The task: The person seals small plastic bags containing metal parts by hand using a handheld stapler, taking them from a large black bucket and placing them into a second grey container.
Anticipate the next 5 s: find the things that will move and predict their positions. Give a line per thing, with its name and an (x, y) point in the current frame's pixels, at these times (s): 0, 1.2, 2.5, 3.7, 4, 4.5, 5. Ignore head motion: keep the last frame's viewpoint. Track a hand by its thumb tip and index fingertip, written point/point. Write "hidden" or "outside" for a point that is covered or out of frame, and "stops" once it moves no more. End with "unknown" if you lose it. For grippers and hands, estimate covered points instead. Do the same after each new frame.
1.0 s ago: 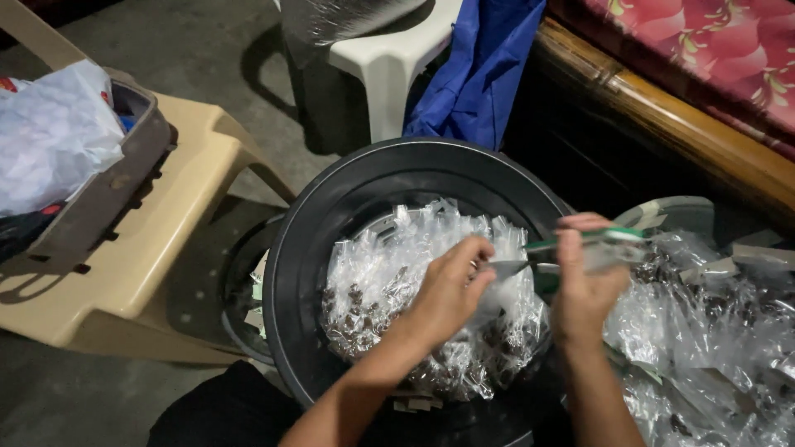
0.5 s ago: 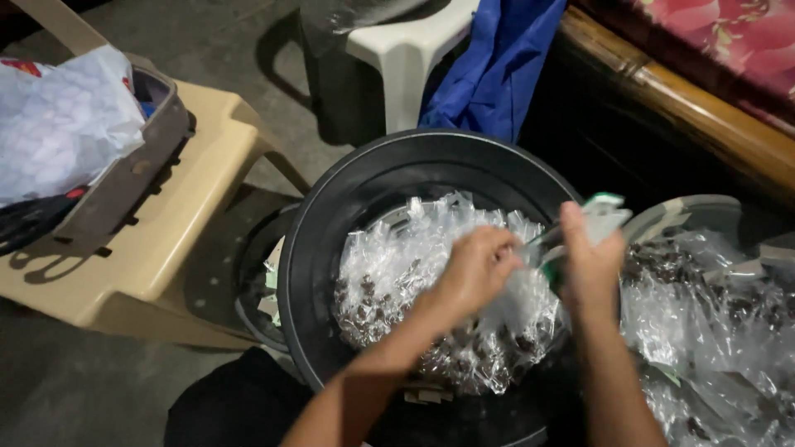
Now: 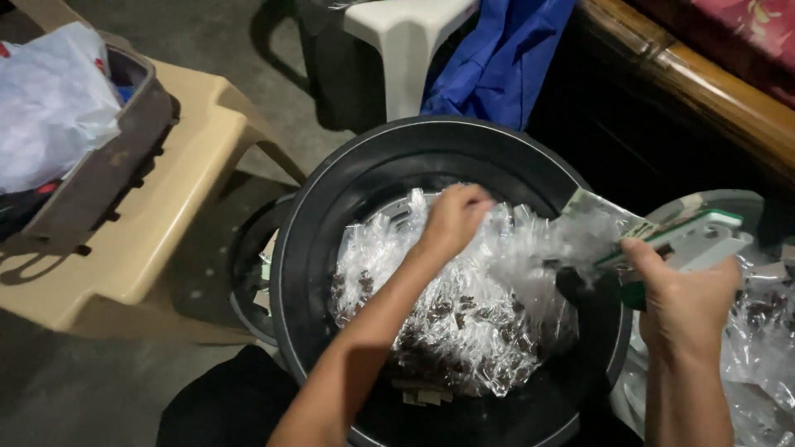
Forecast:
green and white stapler: (683, 246) (601, 253) (603, 243) (581, 238) (613, 248) (544, 264) (550, 254)
bunch of clear plastic packets with card header: (565, 246) (540, 247) (546, 317) (532, 317) (512, 294) (498, 265) (470, 255)
left hand: (487, 209)/(480, 217) (534, 283)/(518, 266) (550, 293)/(546, 276) (532, 292)/(521, 283) (491, 266)/(473, 254) (527, 311)/(471, 242) (460, 223)/(457, 194)
right hand: (626, 237)/(670, 229) (538, 250)/(564, 243) (590, 210)/(588, 242) (571, 208)/(571, 236) (569, 238)/(586, 243) (510, 268)/(531, 257) (515, 275)/(533, 262)

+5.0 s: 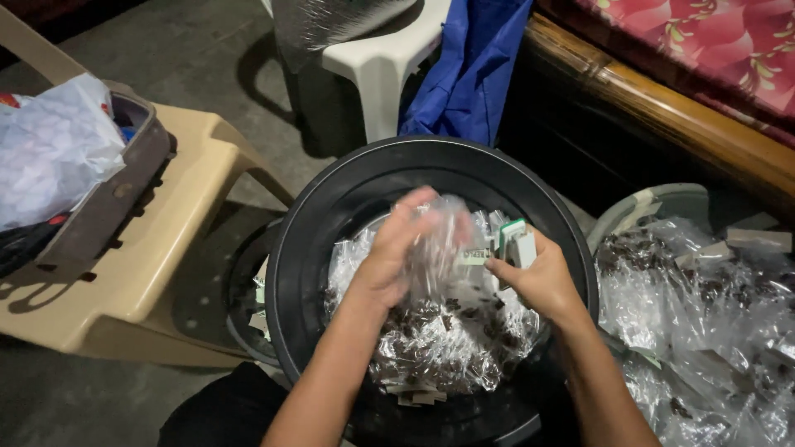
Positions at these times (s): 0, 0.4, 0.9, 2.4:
green and white stapler: (515, 245) (524, 246) (721, 240) (607, 248)
bunch of clear plastic packets with card header: (445, 251) (476, 300) (576, 303) hidden
left hand: (431, 220)/(428, 197) (473, 291)/(479, 251) (486, 375)/(488, 363) (423, 357)/(424, 359)
right hand: (487, 267)/(502, 253) (490, 267)/(511, 251) (658, 243)/(680, 236) (555, 236)/(583, 228)

